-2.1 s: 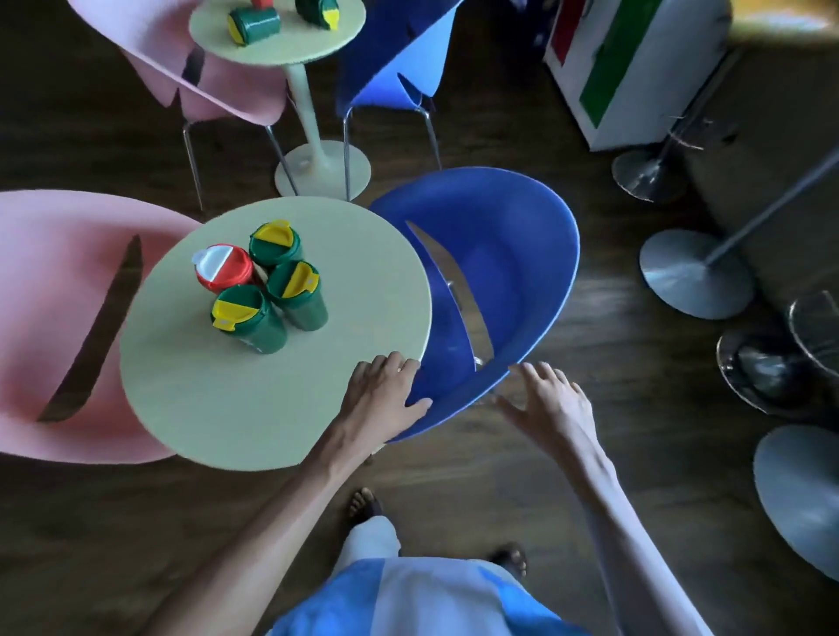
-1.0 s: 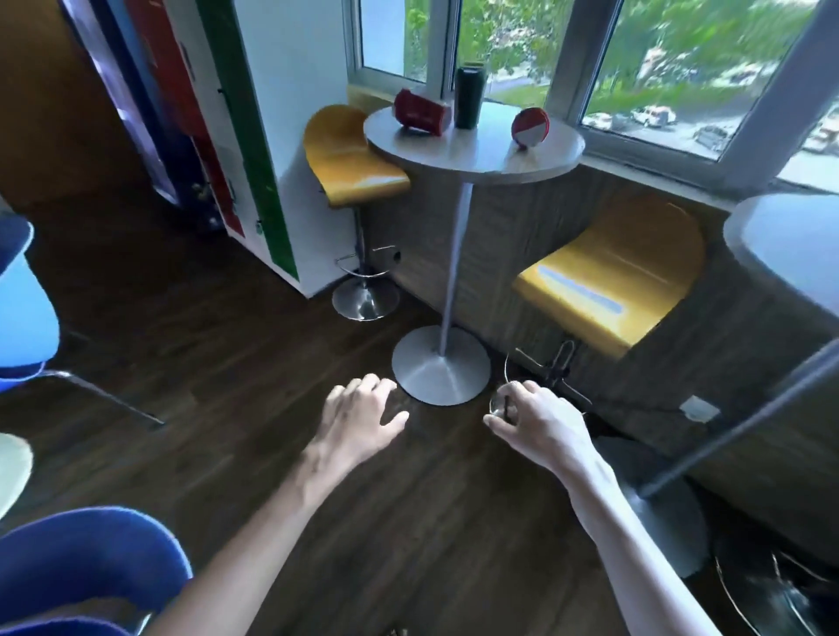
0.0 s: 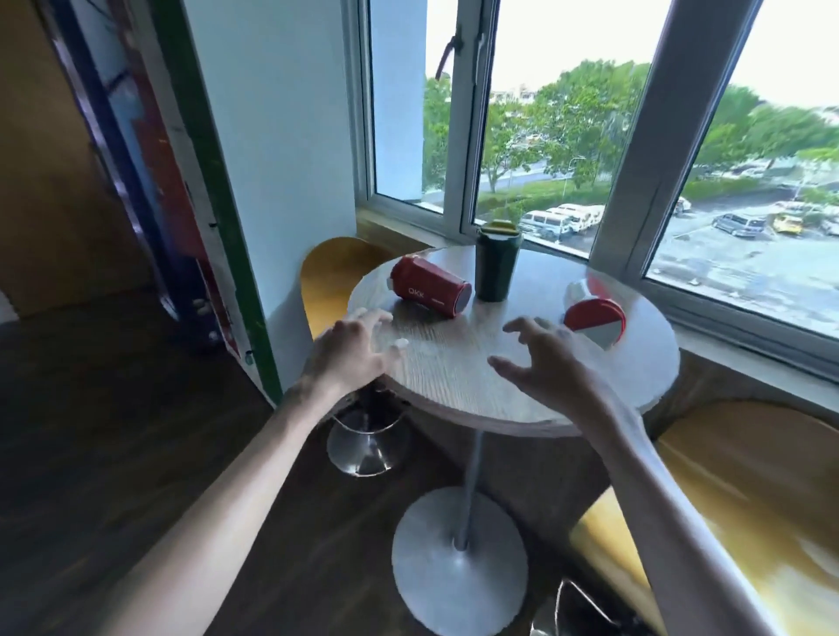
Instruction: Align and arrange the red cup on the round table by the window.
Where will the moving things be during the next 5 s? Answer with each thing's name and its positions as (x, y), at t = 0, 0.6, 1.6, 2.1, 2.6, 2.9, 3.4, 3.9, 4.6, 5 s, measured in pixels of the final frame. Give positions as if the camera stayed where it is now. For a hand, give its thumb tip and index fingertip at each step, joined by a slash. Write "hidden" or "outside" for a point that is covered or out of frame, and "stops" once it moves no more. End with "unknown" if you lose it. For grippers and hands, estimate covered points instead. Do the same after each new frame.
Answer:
red cup with white flip lid: (430, 286) (427, 282) (445, 249) (437, 263) (441, 271) stops
red cup with white flip lid: (594, 312) (594, 312) (594, 312) (594, 312) (594, 312) (594, 312) (594, 312) (594, 312) (598, 283) (589, 283)
left hand: (407, 343)/(390, 316) (409, 292)/(409, 251) (431, 245)/(426, 237) (429, 264)/(428, 238) (431, 275)/(429, 249) (432, 272)/(428, 254) (426, 259)/(422, 247) (563, 329)/(586, 282) (586, 293)/(589, 244) (589, 262)/(573, 241)
right hand: (487, 356)/(503, 323) (444, 299)/(463, 269) (444, 281)/(467, 264) (442, 304)/(456, 278) (445, 312)/(455, 287) (443, 312)/(454, 287) (499, 284)/(501, 261) (623, 333)/(617, 284) (626, 285)/(623, 253) (620, 260)/(608, 248)

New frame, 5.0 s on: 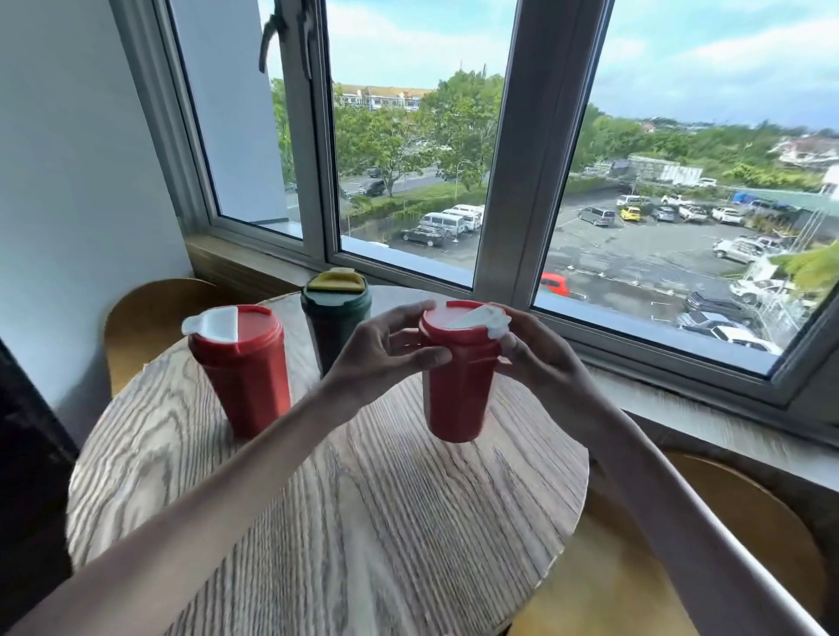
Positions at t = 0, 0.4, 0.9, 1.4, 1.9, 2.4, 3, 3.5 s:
red cup with white flip lid: (244, 368) (244, 368) (244, 368) (250, 365) (279, 355) (287, 366) stops
red cup with white flip lid: (461, 367) (457, 387) (458, 386) (460, 386) (383, 355) (374, 360) stops
left hand: (451, 357)/(433, 305) (448, 388)/(428, 330) (298, 404)/(247, 389) (288, 386)/(222, 350) (323, 382)/(250, 340) (320, 399)/(264, 343) (312, 400)/(261, 348) (312, 401)/(265, 347)
right hand: (498, 339)/(481, 315) (486, 372)/(482, 341) (428, 429)/(479, 366) (423, 426)/(482, 365) (353, 397)/(400, 344) (351, 397)/(390, 348) stops

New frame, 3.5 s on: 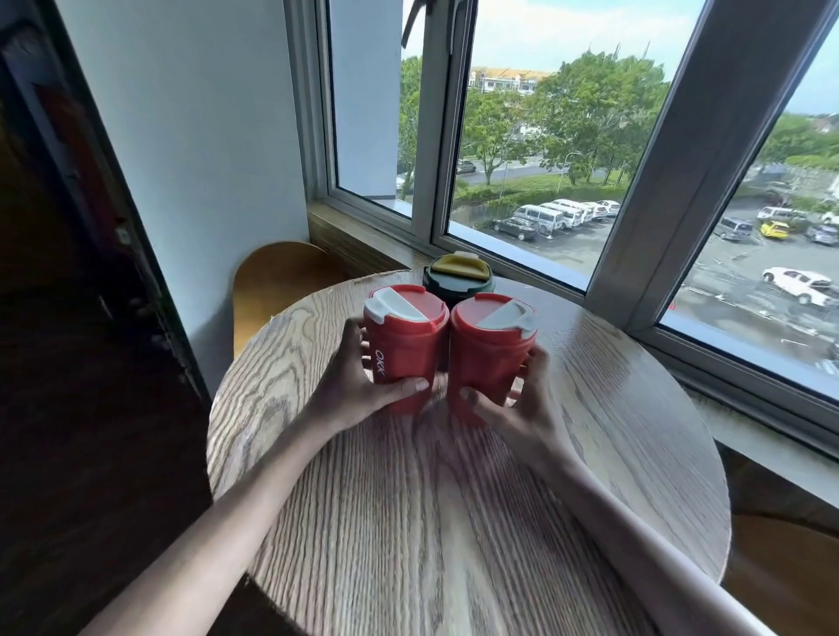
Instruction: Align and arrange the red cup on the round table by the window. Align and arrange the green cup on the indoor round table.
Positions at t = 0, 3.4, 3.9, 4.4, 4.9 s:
right hand: (463, 390)/(510, 338) (448, 289)/(423, 273) (470, 273)/(468, 255) outside/(423, 506) outside

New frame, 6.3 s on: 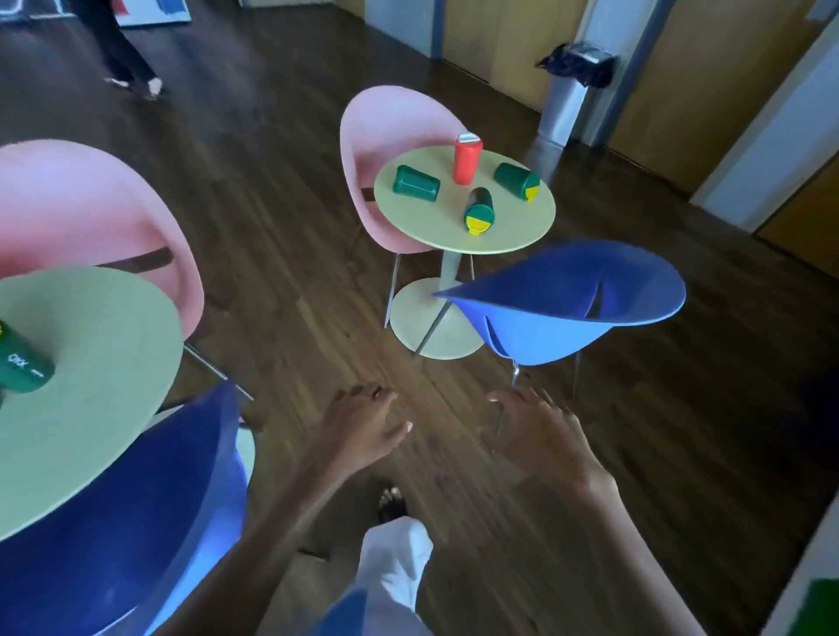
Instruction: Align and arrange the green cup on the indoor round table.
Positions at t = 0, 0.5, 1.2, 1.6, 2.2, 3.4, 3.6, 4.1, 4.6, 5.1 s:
green cup with yellow flip lid: (416, 184) (416, 184) (416, 184) (419, 180) (417, 182) (411, 154) stops
left hand: (411, 421)/(392, 397) (418, 249)/(407, 243) (416, 165)/(406, 159) (410, 172)/(410, 158) (408, 173)/(412, 166) (407, 156)/(404, 141) (402, 161)/(400, 147) (400, 169)/(405, 146) (402, 176)/(395, 172) (463, 212)/(467, 199)
right hand: (478, 429)/(485, 394) (456, 242)/(462, 232) (454, 167)/(459, 165) (435, 175)/(441, 168) (428, 185)/(431, 177) (414, 180)/(421, 171) (406, 184)/(415, 178) (408, 190)/(417, 182) (438, 178)/(443, 172) (482, 215)/(495, 204)

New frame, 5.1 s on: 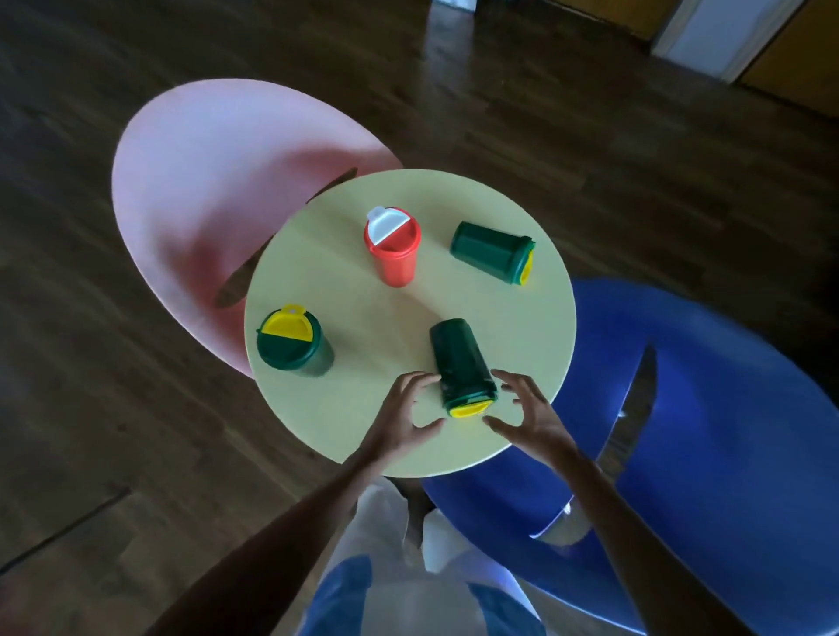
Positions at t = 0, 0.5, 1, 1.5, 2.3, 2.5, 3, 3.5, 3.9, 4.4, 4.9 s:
green cup with yellow flip lid: (463, 367) (471, 360) (468, 344) (449, 338) stops
green cup with yellow flip lid: (493, 253) (493, 253) (493, 253) (493, 253) (493, 253) (500, 255) (500, 264) (579, 189) (548, 240) (510, 271) (509, 275)
left hand: (444, 423)/(438, 378) (462, 409)/(461, 363) (453, 368)/(445, 323) (433, 354)/(425, 321) (477, 271)/(479, 242) (484, 262)/(491, 225) (472, 261)/(488, 232) (549, 225)/(545, 193) (525, 278)/(525, 242) (492, 302)/(493, 268) (480, 301)/(483, 274)
right hand: (483, 421)/(491, 370) (488, 399)/(496, 358) (481, 359)/(488, 315) (462, 351)/(469, 315) (534, 297)/(540, 280) (526, 281)/(548, 243) (509, 290)/(531, 243) (587, 203)/(626, 144) (552, 257)/(568, 227) (512, 294)/(527, 249) (507, 305)/(529, 255)

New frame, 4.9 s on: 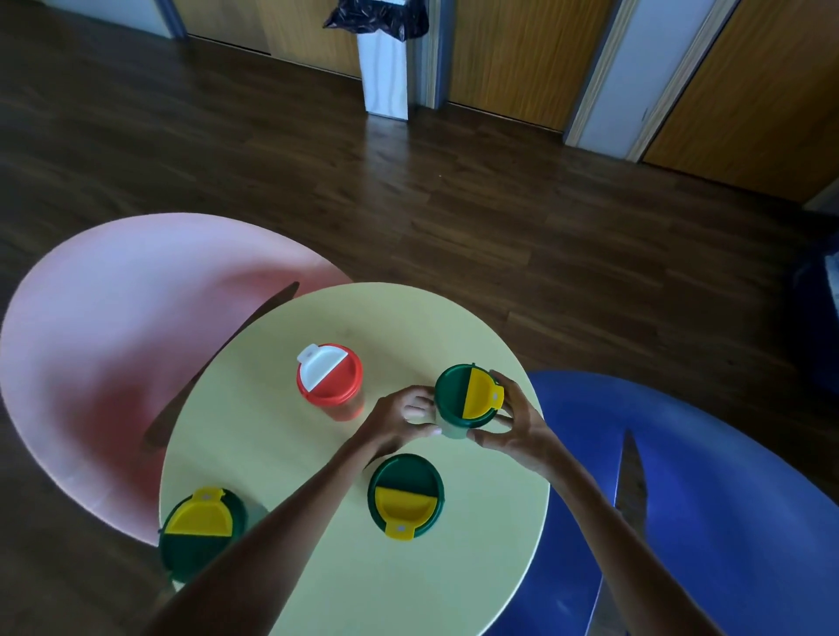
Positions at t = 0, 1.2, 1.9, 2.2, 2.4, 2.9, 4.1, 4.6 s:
green cup with yellow flip lid: (206, 532) (218, 538) (217, 566) (227, 558) (268, 508) (304, 477) (311, 485) (311, 487)
green cup with yellow flip lid: (405, 496) (397, 503) (395, 517) (393, 516) (387, 488) (382, 465) (381, 469) (382, 473)
left hand: (438, 435)/(438, 399) (255, 556)/(184, 500) (238, 620)/(175, 546) (249, 602)/(207, 514) (295, 543)/(247, 476) (337, 503)/(274, 446) (338, 512)/(288, 450) (303, 454)/(262, 411)
right hand: (468, 442)/(484, 376) (392, 548)/(406, 450) (379, 560)/(415, 458) (382, 555)/(411, 461) (371, 526)/(404, 436) (373, 498)/(399, 414) (375, 503)/(400, 416) (418, 424)/(436, 391)

